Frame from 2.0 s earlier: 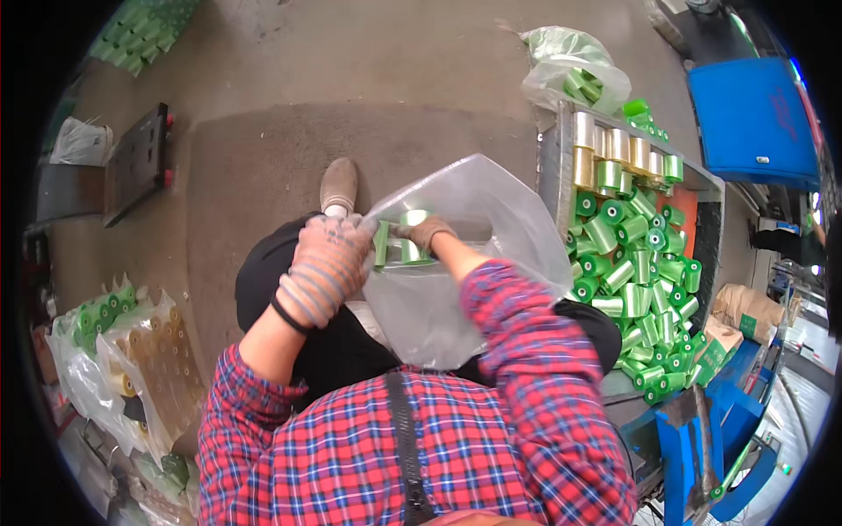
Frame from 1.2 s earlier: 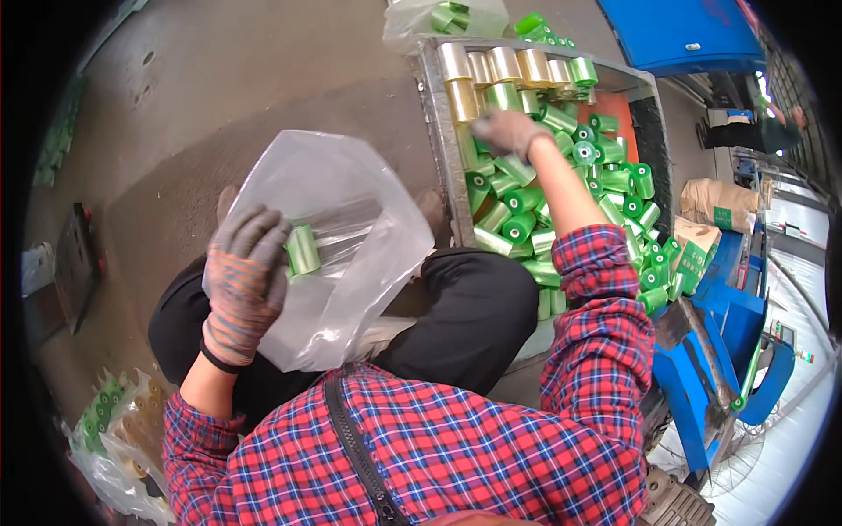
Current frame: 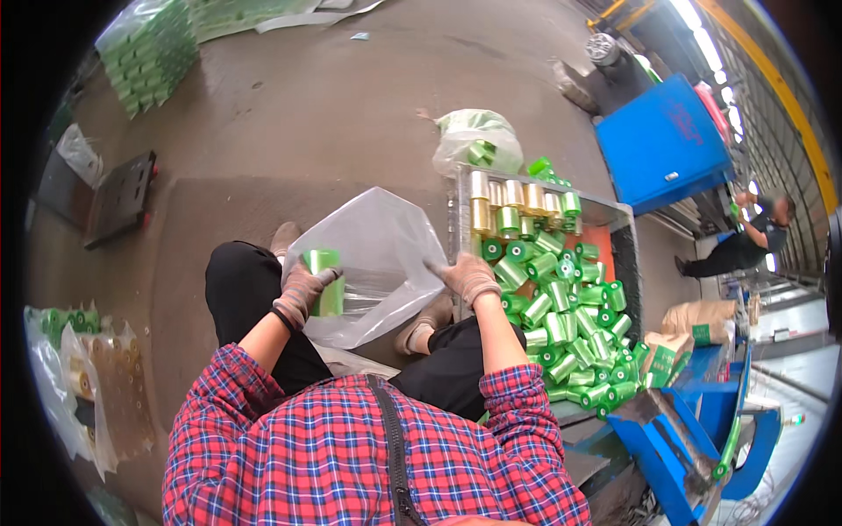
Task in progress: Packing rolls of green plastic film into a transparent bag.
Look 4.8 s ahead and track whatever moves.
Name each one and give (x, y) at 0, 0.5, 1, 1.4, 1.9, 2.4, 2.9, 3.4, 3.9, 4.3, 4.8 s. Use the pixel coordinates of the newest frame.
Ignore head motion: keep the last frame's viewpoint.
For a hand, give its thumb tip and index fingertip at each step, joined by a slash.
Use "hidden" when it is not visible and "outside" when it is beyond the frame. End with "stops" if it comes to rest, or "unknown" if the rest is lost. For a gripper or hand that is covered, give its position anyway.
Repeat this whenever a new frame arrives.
transparent plastic bag: (368, 267) (410, 218) (319, 288) (366, 266) (366, 266) (366, 278) (359, 273) (359, 273) (355, 279) (337, 288) (363, 281)
green film roll: (324, 281) (361, 312) (384, 298) (410, 283) stops
green film roll: hidden hidden hidden hidden (423, 241) (404, 264) (393, 278) (385, 288) stops
green film roll: (510, 272) (510, 272) (510, 272) (510, 272) (510, 272) (510, 272) (510, 272) (547, 288) (362, 289) (359, 289) (355, 288)
left hand: (338, 271)/(318, 258) (374, 297)/(369, 289) (403, 307)/(403, 303) (404, 287)/(401, 285) (407, 277)/(414, 232) (376, 321)/(367, 308) (354, 315)/(348, 310) (335, 308)/(336, 304) (326, 341)/(332, 331) (324, 325)/(330, 311) (290, 306)/(312, 250)
right hand: (440, 254)/(459, 256) (444, 278)/(452, 290) (482, 256)/(487, 252) (479, 333)/(490, 329) (470, 237)/(488, 220) (451, 290)/(455, 264) (511, 288)/(528, 276) (554, 298)/(539, 287) (347, 294)/(379, 292) (342, 313)/(366, 302) (448, 300)/(443, 256)

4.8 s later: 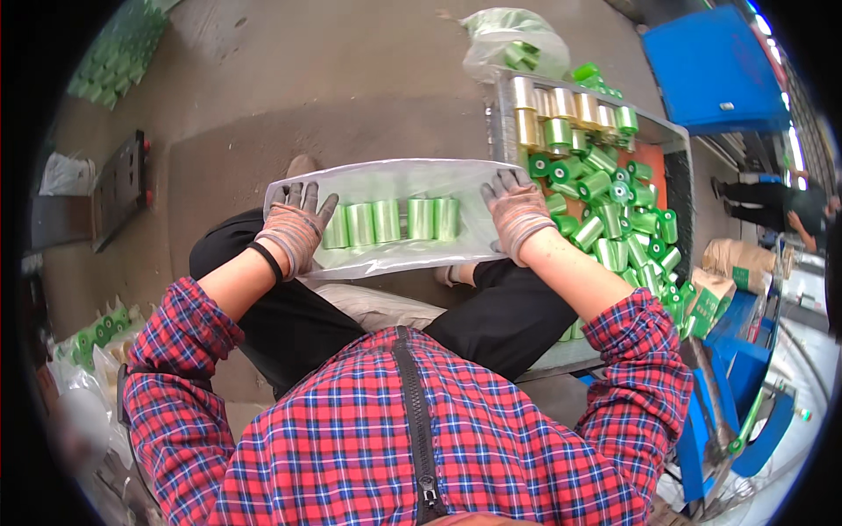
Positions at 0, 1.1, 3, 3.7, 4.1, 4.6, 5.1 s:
transparent plastic bag: (395, 218) (356, 256) (384, 203) (396, 233) (396, 233) (396, 233) (405, 224)
green film roll: hidden hidden hidden (600, 198) (394, 215) stops
green film roll: hidden hidden hidden hidden hidden (625, 257) (356, 227)
left hand: (313, 266)/(329, 195) (407, 247)/(394, 228) (355, 293)/(361, 271) (605, 231)/(611, 196) (409, 222)/(384, 207) (408, 211)/(401, 175) (312, 202)/(306, 200)
right hand: (495, 238)/(489, 185) (567, 175)/(561, 183) (592, 230)/(599, 229) (542, 248)/(544, 243) (517, 282)/(520, 283) (652, 260)/(609, 227) (338, 232)/(366, 216)

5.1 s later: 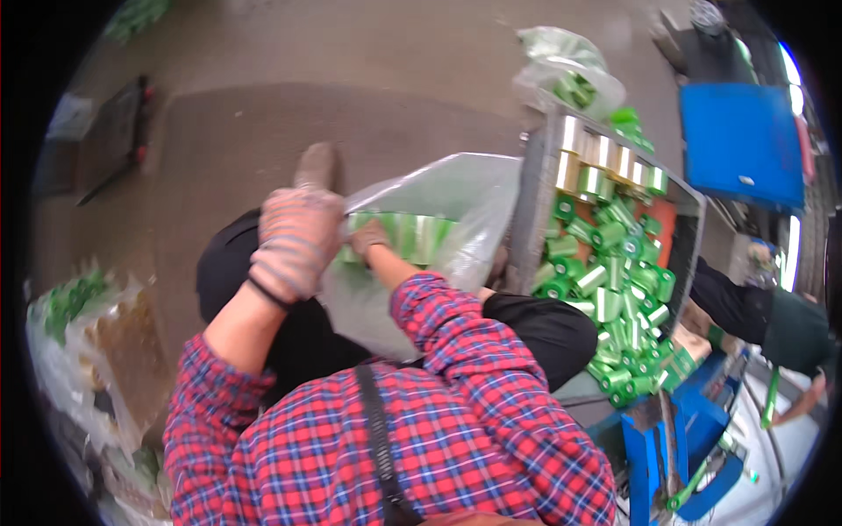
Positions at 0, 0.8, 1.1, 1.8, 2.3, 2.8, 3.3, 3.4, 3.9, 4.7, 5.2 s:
transparent plastic bag: (421, 250) (391, 238) (391, 238) (417, 225) (427, 222) (420, 225) (412, 235) (405, 239) (442, 258) (419, 252) (444, 235)
green film roll: (564, 208) (557, 202) (609, 249) (395, 221) hidden hidden hidden hidden hidden hidden hidden
green film roll: hidden hidden hidden hidden hidden hidden hidden (535, 285) (653, 333) (333, 242) (333, 242)
left hand: (327, 221)/(320, 216) (358, 143)/(374, 112) (393, 191)/(367, 148) (379, 208)/(379, 193) (349, 277)/(373, 204) (361, 309)/(351, 299) (368, 334)/(363, 304) (373, 334)/(369, 302) (355, 244)/(336, 192) (329, 231)/(320, 232) (364, 206)/(341, 212)
right hand: (340, 237)/(371, 221) (546, 211)/(569, 200) (625, 262)/(617, 244) (386, 228)/(409, 215) (543, 253)/(557, 199) (537, 301)/(530, 307) (538, 265)/(533, 283) (538, 273)/(532, 281) (660, 345)/(635, 283) (426, 194)/(432, 206) (533, 205)/(536, 212)

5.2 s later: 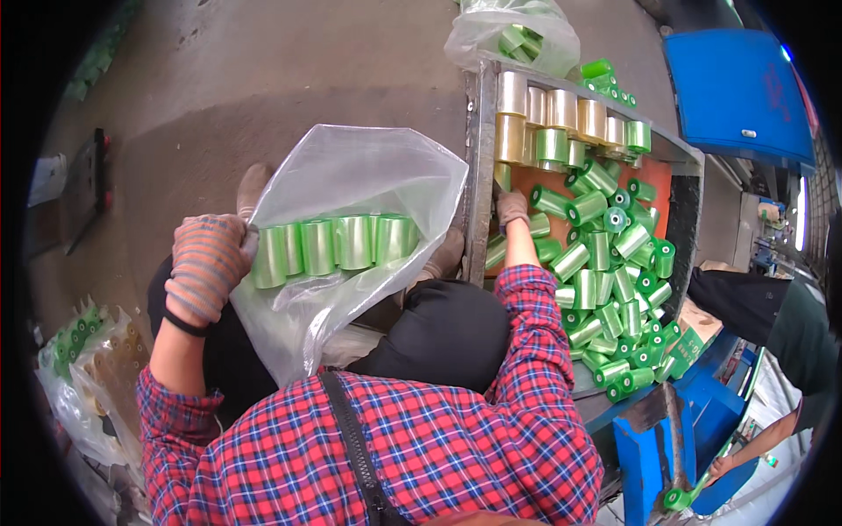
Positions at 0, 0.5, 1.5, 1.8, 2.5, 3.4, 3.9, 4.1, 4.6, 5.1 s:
transparent plastic bag: (345, 247) (350, 245) (332, 267) (335, 291) (333, 273) (341, 264) (341, 264) (341, 264) (350, 251) (364, 245)
green film roll: hidden hidden hidden hidden (566, 273) (410, 252) (410, 252) (410, 252) hidden hidden
green film roll: hidden hidden hidden hidden hidden hidden hidden (515, 192) (439, 277) (370, 245)
left hand: (254, 231)/(237, 240) (367, 352)/(386, 318) (241, 255)/(255, 209) (200, 265)/(184, 226) (268, 364)/(265, 347) (199, 252)/(188, 206) (229, 234)/(244, 180) (249, 242)/(266, 193) (328, 336)/(341, 323) (295, 302)/(305, 267)
right hand: (495, 187)/(504, 195) (613, 352)/(575, 298) (457, 301)/(460, 233) (524, 224)/(545, 194) (582, 298)/(553, 267) (434, 151)/(445, 163) (509, 173)/(521, 178) (504, 181)/(519, 191) (457, 249)/(429, 219) (366, 259)/(394, 207)

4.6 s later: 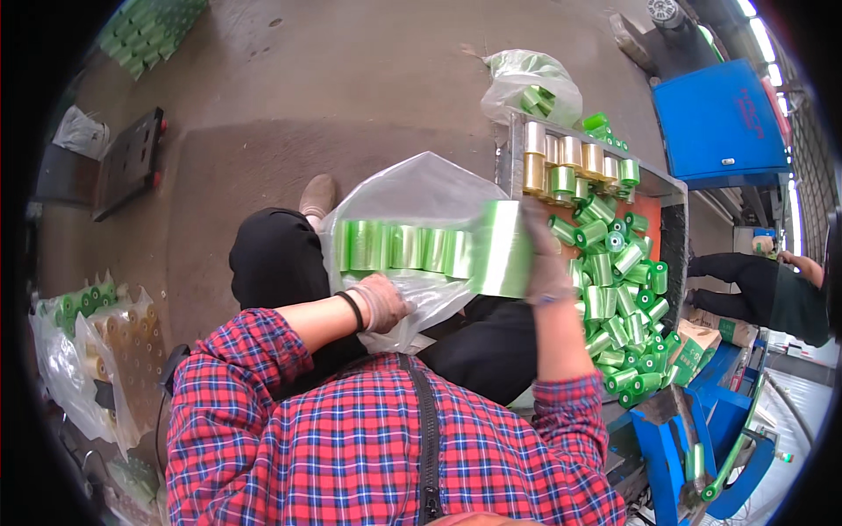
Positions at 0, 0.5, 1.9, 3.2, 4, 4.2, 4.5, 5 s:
transparent plastic bag: (410, 250) (422, 248) (410, 248) (413, 239) (404, 231) (403, 229) (397, 217) (409, 214)
green film roll: (503, 249) (427, 247) hidden hidden hidden hidden hidden hidden
left hand: (388, 315)/(398, 308) (360, 284)/(372, 256) (392, 327)/(395, 322) (268, 230)/(276, 226) (276, 191)/(276, 205) (251, 185)/(248, 201) (274, 170)/(285, 177) (282, 167)/(293, 179)
right hand: (521, 221)/(494, 212) (425, 257)/(448, 220) (574, 263)/(542, 242) (539, 243)/(536, 236) (552, 227)/(552, 235) (562, 224)/(562, 234) (529, 222)/(536, 209) (567, 196)/(561, 199)

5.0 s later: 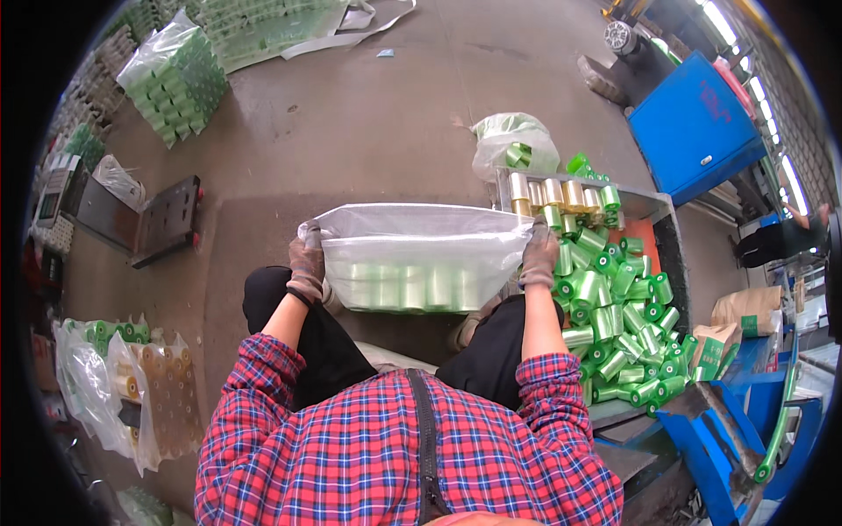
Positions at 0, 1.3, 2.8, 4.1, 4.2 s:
transparent plastic bag: (416, 259) (436, 296) (419, 305) (427, 265) (427, 265)
green film roll: hidden hidden (594, 264) (373, 283) (373, 283)
left hand: (313, 223)/(321, 234) (439, 317)/(444, 274) (440, 365)/(447, 348) (308, 214)/(306, 200) (339, 213)/(335, 190)
right hand: (536, 218)/(535, 224) (519, 275)/(526, 256) (603, 277)/(589, 265) (518, 264)/(525, 250) (520, 262)/(530, 249)

